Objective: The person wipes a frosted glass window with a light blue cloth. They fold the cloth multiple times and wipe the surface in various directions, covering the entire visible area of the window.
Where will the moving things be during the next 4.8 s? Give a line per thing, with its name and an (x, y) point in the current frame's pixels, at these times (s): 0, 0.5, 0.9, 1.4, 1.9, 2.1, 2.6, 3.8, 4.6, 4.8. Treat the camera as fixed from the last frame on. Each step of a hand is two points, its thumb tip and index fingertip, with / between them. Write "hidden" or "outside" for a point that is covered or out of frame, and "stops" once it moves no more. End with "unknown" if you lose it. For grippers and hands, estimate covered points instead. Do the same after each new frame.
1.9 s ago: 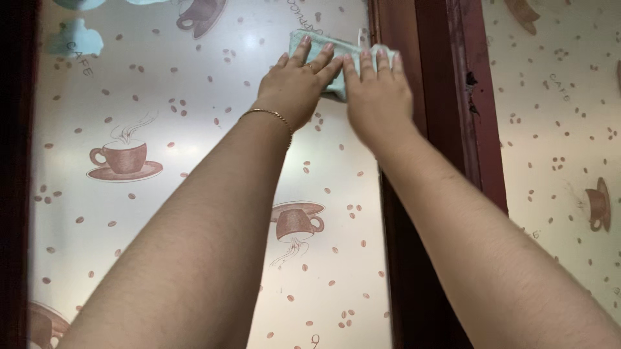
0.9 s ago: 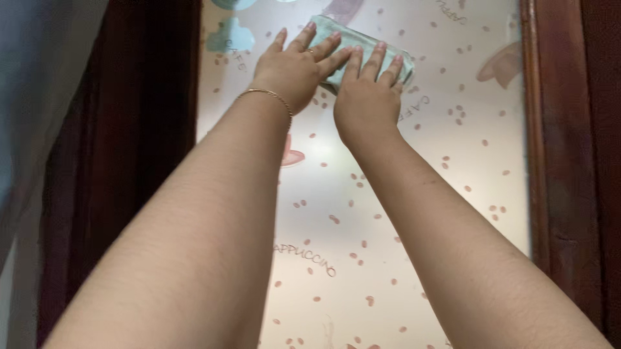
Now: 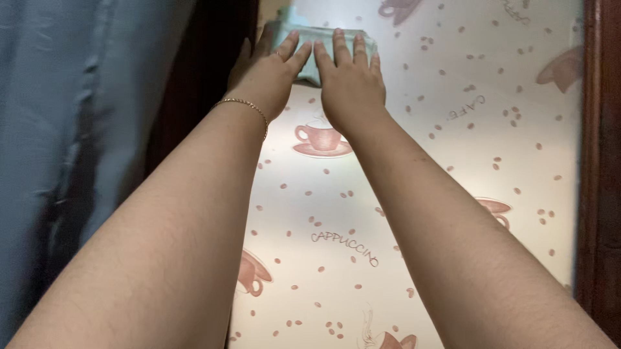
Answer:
light blue cloth: (318, 52) (312, 75) (339, 86) (410, 82) (456, 85) (456, 84) (507, 83) (420, 100) (339, 86) (326, 88)
left hand: (271, 80)/(308, 44) (312, 126)/(311, 104) (337, 155)/(347, 107) (418, 129)/(409, 91) (457, 149)/(459, 85) (457, 150)/(457, 83) (507, 109)/(503, 81) (363, 112)/(417, 96) (281, 111)/(330, 76) (271, 115)/(314, 81)
right hand: (336, 79)/(320, 40) (350, 90)/(317, 81) (395, 95)/(348, 88) (472, 104)/(417, 82) (522, 100)/(466, 79) (520, 97)/(466, 78) (579, 94)/(523, 75) (419, 145)/(428, 101) (353, 118)/(341, 79) (340, 124)/(328, 84)

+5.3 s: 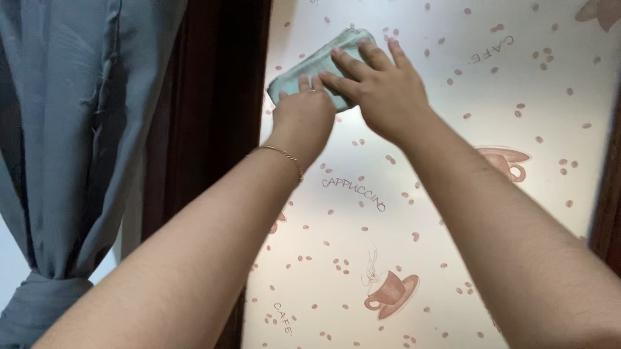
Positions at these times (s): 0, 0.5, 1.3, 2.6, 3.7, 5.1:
light blue cloth: (322, 70) (383, 80) (537, 98) (402, 125) (335, 148) (547, 203)
left hand: (314, 113)/(316, 79) (379, 131)/(379, 100) (516, 144)/(525, 107) (339, 128)/(394, 129) (327, 193)/(326, 154) (507, 226)/(533, 204)
right hand: (364, 87)/(325, 72) (433, 94)/(387, 83) (616, 118)/(551, 97) (399, 171)/(410, 127) (368, 162)/(340, 149) (593, 246)/(558, 201)

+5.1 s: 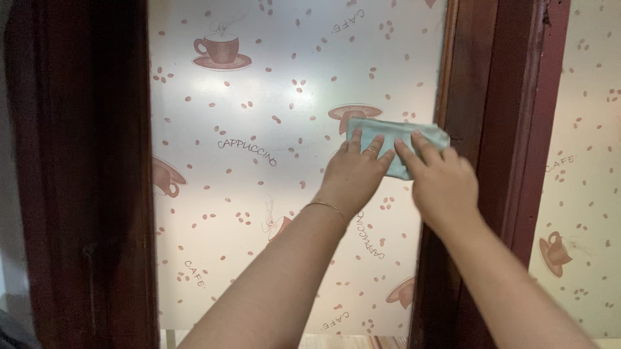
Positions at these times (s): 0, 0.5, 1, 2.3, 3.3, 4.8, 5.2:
light blue cloth: (396, 145) (352, 160) (271, 141) (258, 177) (378, 194) (222, 199) (191, 205)
left hand: (372, 167)/(390, 149) (313, 166)/(344, 154) (230, 150)/(265, 138) (259, 224)/(251, 189) (371, 233)/(377, 200) (178, 214)/(209, 203) (154, 230)/(181, 208)
right hand: (423, 173)/(401, 142) (343, 204)/(356, 160) (267, 191)/(276, 144) (289, 186)/(253, 176) (413, 211)/(382, 189) (228, 244)/(224, 200) (211, 228)/(192, 198)

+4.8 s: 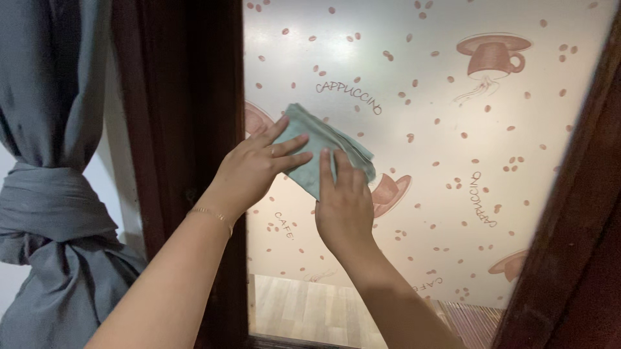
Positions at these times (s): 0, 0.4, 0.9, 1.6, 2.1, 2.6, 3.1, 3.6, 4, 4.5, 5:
light blue cloth: (322, 151) (291, 155) (303, 172) (386, 196) (482, 200) (483, 225) (410, 218) (314, 199) (290, 197) (324, 226) (405, 223)
left hand: (277, 164)/(309, 155) (255, 180)/(281, 158) (297, 224)/(299, 186) (384, 248)/(382, 208) (454, 245)/(474, 211) (443, 243)/(467, 228) (389, 222)/(398, 222) (283, 209)/(300, 201) (259, 223)/(274, 201) (317, 272)/(315, 234) (411, 263)/(399, 222)
right hand: (325, 198)/(327, 152) (312, 181)/(296, 148) (330, 189)/(307, 173) (426, 204)/(390, 193) (507, 235)/(490, 196) (491, 274)/(479, 228) (399, 268)/(415, 225) (328, 242)/(319, 198) (311, 221)/(286, 195) (347, 239)/(326, 232) (447, 242)/(412, 229)

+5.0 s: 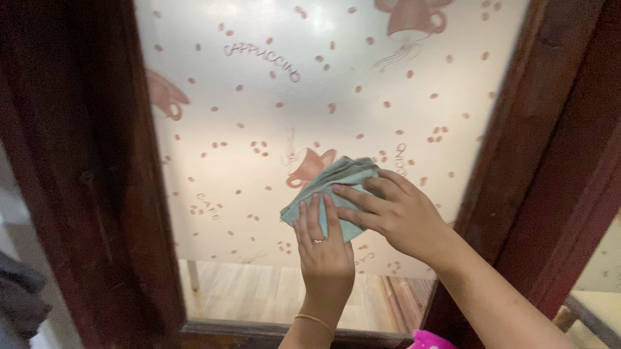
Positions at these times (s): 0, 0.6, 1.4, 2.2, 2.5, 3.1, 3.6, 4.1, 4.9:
light blue cloth: (332, 198) (429, 200) (293, 211) (212, 218) (256, 241) (370, 245) (398, 261) (344, 260) (218, 239)
left hand: (341, 238)/(326, 197) (397, 229)/(426, 192) (271, 222)/(293, 216) (201, 255)/(212, 217) (259, 291)/(257, 244) (359, 285)/(370, 248) (371, 280)/(394, 269) (324, 276)/(345, 274) (184, 262)/(220, 240)
right hand: (372, 216)/(335, 204) (447, 232)/(443, 211) (287, 253)/(288, 221) (229, 241)/(213, 224) (276, 259)/(263, 245) (398, 261)/(380, 250) (405, 297)/(402, 273) (335, 299)/(345, 277) (231, 259)/(221, 249)

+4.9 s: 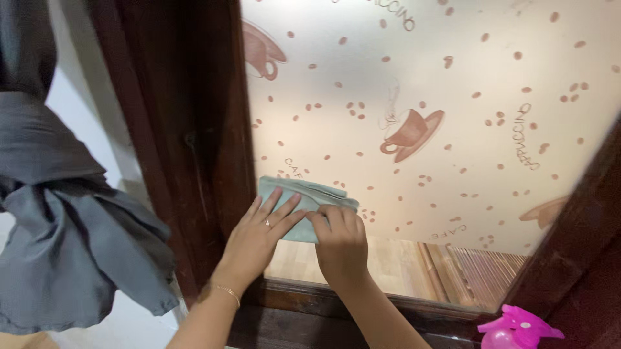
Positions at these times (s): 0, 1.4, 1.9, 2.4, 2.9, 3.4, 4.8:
light blue cloth: (305, 206) (481, 257) (456, 260) (375, 244) (301, 228) (333, 261) (425, 276)
left hand: (271, 226)/(305, 206) (457, 291)/(484, 263) (427, 281)/(447, 273) (352, 257)/(371, 252) (272, 252)/(302, 234) (336, 304)/(337, 280) (399, 299)/(406, 290)
right hand: (319, 225)/(310, 214) (514, 276)/(504, 260) (464, 293)/(465, 265) (370, 280)/(377, 256) (321, 252)/(305, 234) (351, 279)/(349, 272) (429, 304)/(426, 290)

